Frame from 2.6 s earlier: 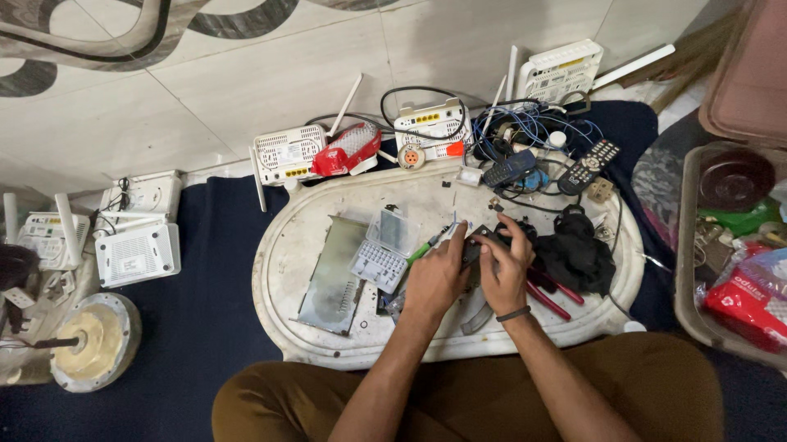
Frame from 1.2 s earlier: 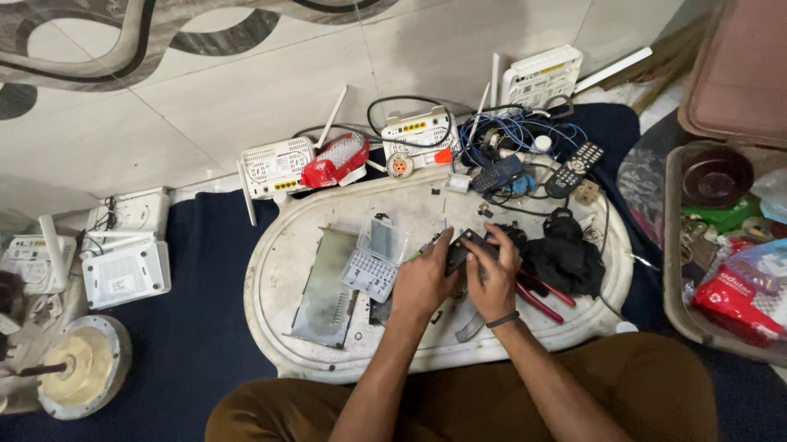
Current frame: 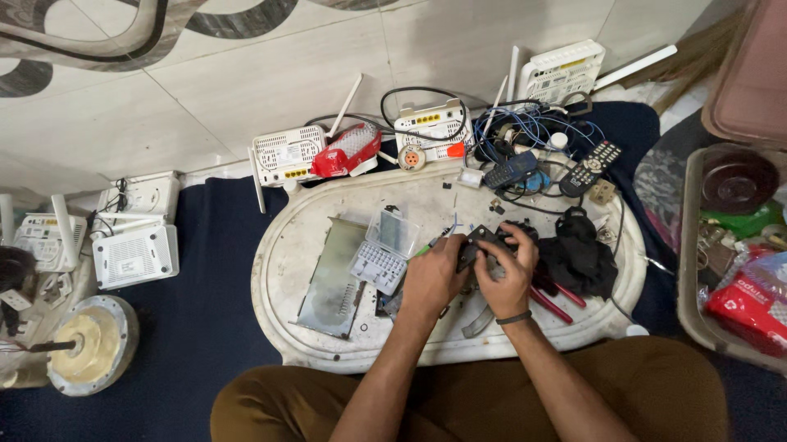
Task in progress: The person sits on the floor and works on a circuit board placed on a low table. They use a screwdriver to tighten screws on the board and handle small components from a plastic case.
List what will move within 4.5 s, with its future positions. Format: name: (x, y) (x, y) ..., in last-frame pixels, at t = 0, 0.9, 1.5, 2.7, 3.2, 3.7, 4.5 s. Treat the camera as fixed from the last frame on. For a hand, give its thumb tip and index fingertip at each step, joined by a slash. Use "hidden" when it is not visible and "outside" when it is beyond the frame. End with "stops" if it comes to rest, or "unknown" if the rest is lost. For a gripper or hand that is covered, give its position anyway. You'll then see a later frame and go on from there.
left hand: (467, 266)/(462, 240) (472, 262)/(460, 219) (467, 271)/(449, 205) (466, 272)/(453, 216) stops
right hand: (480, 255)/(481, 241) (473, 262)/(473, 240) (471, 261)/(476, 250) (481, 296)/(474, 254) (478, 296)/(477, 255) stops

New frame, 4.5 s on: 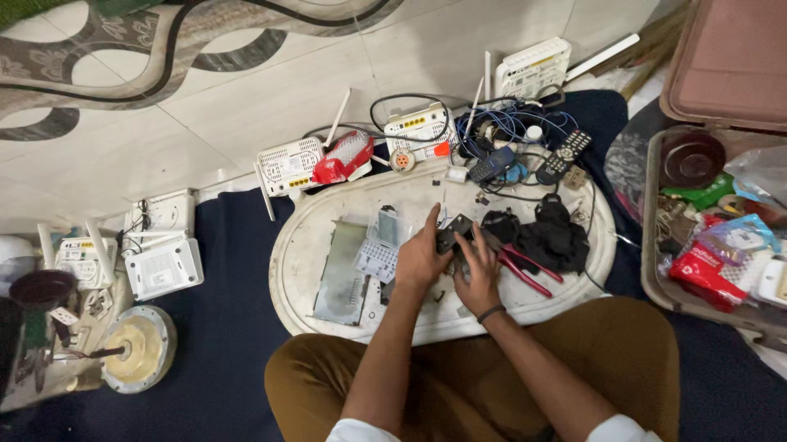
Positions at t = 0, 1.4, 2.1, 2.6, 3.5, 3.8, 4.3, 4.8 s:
dark metal chassis with circuit boards: (454, 237) (453, 238) (444, 234) (440, 229) (387, 228) (411, 220) (378, 238) (415, 253)
left hand: (451, 253)/(434, 203) (447, 257)/(434, 205) (441, 251)/(430, 206) (439, 244)/(427, 207) (357, 205)/(364, 208) (378, 210)/(395, 207) (372, 216)/(397, 216) (396, 220)/(408, 218)
right hand: (461, 272)/(457, 234) (465, 254)/(454, 234) (491, 235)/(490, 226) (481, 246)/(482, 235) (456, 249)/(453, 237) (439, 265)/(437, 250) (439, 259)/(424, 240) (417, 269)/(410, 248)

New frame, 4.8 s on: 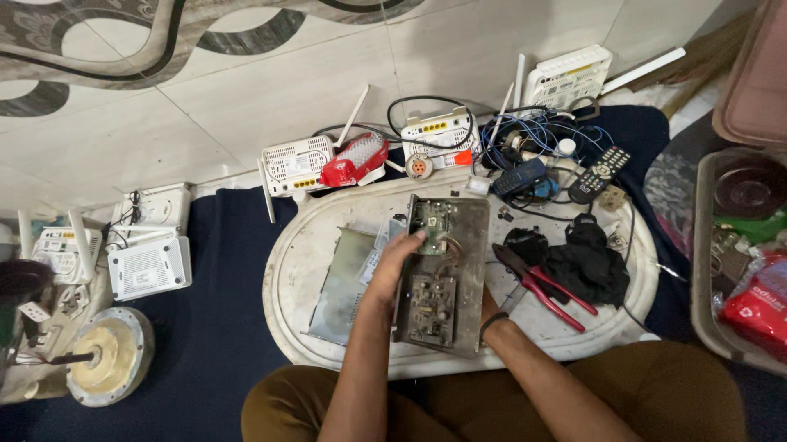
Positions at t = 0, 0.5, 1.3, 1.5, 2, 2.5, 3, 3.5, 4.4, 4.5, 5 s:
dark metal chassis with circuit boards: (440, 274) (439, 274) (468, 262) stops
green-handled screwdriver: hidden hidden (536, 237) (526, 239) (525, 237) (524, 237) (522, 234) stops
left hand: (421, 234)/(433, 232) (444, 255)/(438, 242) (466, 282)/(455, 264) (465, 280)/(453, 261) (472, 283)/(450, 273) stops
right hand: (436, 289)/(430, 265) (475, 272)/(470, 257) (536, 232)/(542, 214) (521, 235)/(529, 221) (521, 233)/(526, 221) (517, 232)/(521, 222) (513, 228)/(515, 228) stops

